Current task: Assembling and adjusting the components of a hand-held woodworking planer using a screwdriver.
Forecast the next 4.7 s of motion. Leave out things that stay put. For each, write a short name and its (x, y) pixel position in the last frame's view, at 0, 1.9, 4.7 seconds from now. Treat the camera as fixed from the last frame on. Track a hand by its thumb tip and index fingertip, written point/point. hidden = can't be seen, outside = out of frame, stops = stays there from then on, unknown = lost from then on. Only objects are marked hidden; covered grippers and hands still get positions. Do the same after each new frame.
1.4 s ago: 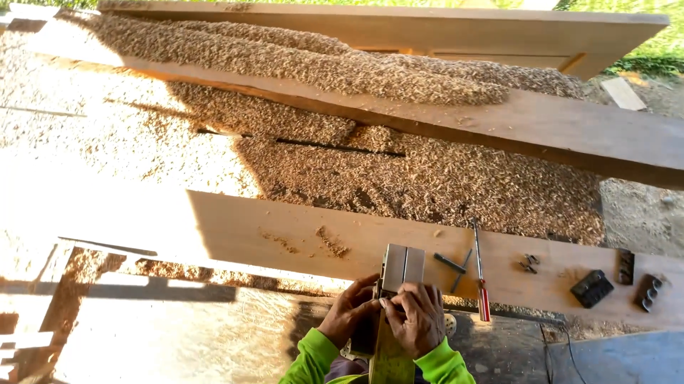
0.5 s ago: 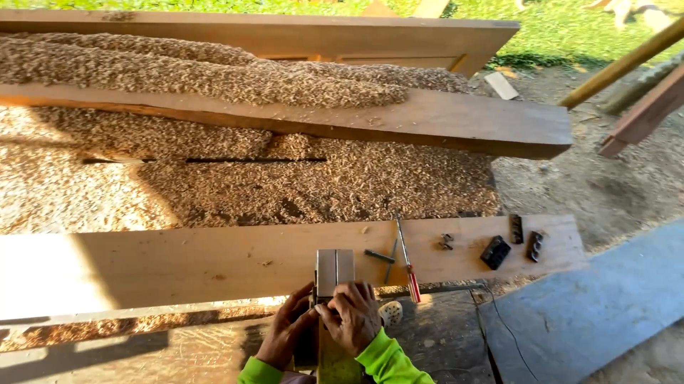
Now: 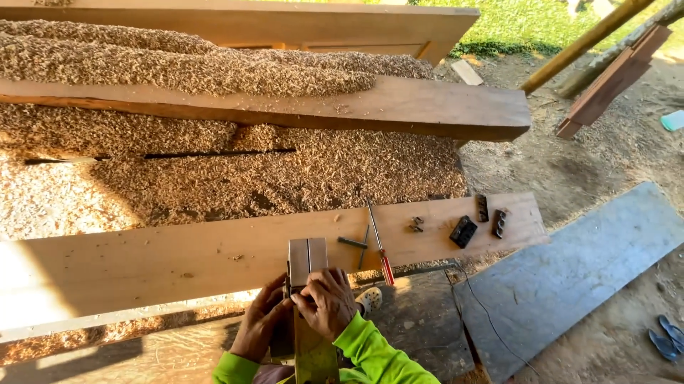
teal electric hand planer: (308, 305) (292, 265) (304, 302)
right hand: (296, 299)/(305, 295) (283, 293)/(281, 290) (294, 305)/(297, 295)

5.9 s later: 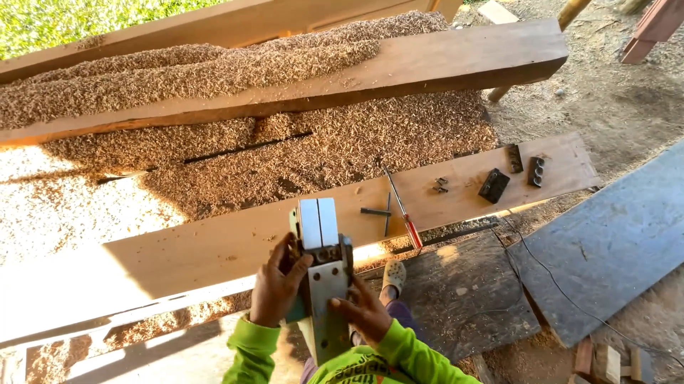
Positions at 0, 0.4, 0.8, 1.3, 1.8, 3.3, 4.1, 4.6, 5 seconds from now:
teal electric hand planer: (322, 275) (304, 251) (310, 242) (309, 244) (307, 245) (315, 242) (316, 244) (310, 248) (314, 249)
small metal bolt: (441, 181) (441, 181) (441, 181) (441, 181) (420, 188) (313, 212) hidden hidden hidden
left hand: (309, 257)/(291, 235) (301, 228)/(274, 209) (305, 221)/(277, 203) (304, 227)/(276, 211) (299, 231)/(274, 212) (314, 231)/(288, 205) (308, 232)/(284, 207) stops
right hand: (334, 300)/(336, 273) (318, 272)/(316, 254) (322, 263)/(319, 247) (411, 226)/(411, 220) (417, 214)/(418, 207) (332, 230)/(330, 221) (325, 231)/(325, 224) (318, 232)/(321, 229) (317, 224)/(322, 230)

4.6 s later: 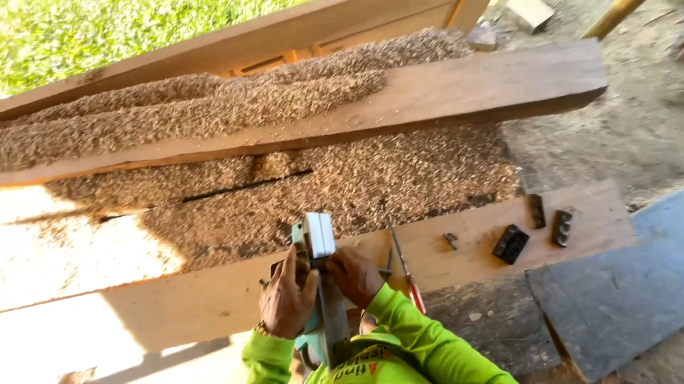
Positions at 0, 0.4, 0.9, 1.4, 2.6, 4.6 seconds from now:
teal electric hand planer: (320, 286) (323, 287) (324, 285) (324, 284) (326, 280) (332, 219)
left hand: (314, 271)/(289, 242) (317, 273)/(293, 243) (316, 270)/(292, 241) (315, 268)/(292, 241) (319, 270)/(291, 243) (326, 254)/(312, 235)
right hand: (329, 266)/(333, 261) (328, 258)/(334, 262) (335, 268)/(339, 259) (332, 265)/(338, 259) (342, 258)/(345, 256) (345, 240)/(344, 236)

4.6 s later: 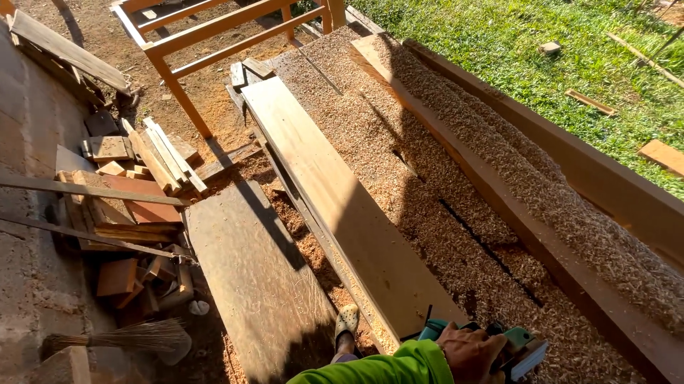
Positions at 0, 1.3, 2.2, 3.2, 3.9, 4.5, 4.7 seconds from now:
teal electric hand planer: (504, 352) outside stops
left hand: (501, 375)/(500, 347) (486, 374)/(496, 334) stops
right hand: (471, 367)/(471, 362) outside stops

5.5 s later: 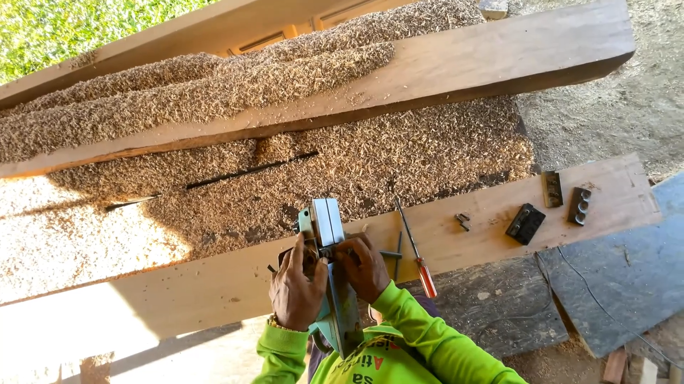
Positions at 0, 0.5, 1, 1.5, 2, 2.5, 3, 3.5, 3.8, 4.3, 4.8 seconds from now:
dark T-handle socket wrench: (394, 255) (394, 255) (394, 255) (380, 254) (379, 254) (376, 255) (362, 253) (354, 251) (356, 252) (349, 253) (350, 253)
right hand: (341, 253)/(342, 248) (339, 253)/(342, 248) (340, 253)/(343, 248) (379, 255)/(387, 248) (387, 264)/(394, 257) (385, 257)/(389, 252) (360, 257)/(359, 251) (363, 259)/(356, 254) (370, 266)/(355, 257) (360, 268)/(355, 260) (354, 260)/(361, 256)

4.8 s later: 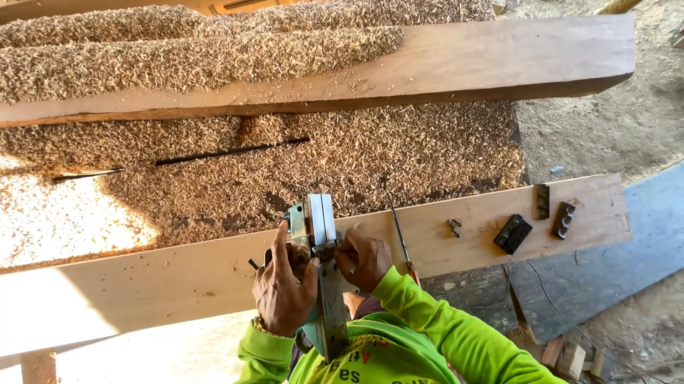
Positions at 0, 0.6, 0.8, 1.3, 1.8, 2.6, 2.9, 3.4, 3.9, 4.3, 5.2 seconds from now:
dark T-handle socket wrench: (337, 251) (333, 254) (332, 253) (325, 258) (325, 257) (323, 255) (322, 258) (326, 257) (330, 254) stops
left hand: (312, 264)/(280, 223) (314, 263)/(295, 229) (315, 263)/(296, 228) stops
right hand: (338, 256)/(347, 253) (331, 264)/(332, 257) (330, 266)/(327, 258) (326, 267)/(329, 257) (326, 261)/(334, 259) (333, 271)/(330, 262) (321, 267)/(327, 259) (335, 264)/(341, 260) (336, 264)/(336, 256) (342, 261)/(330, 255) (335, 266)/(336, 258)

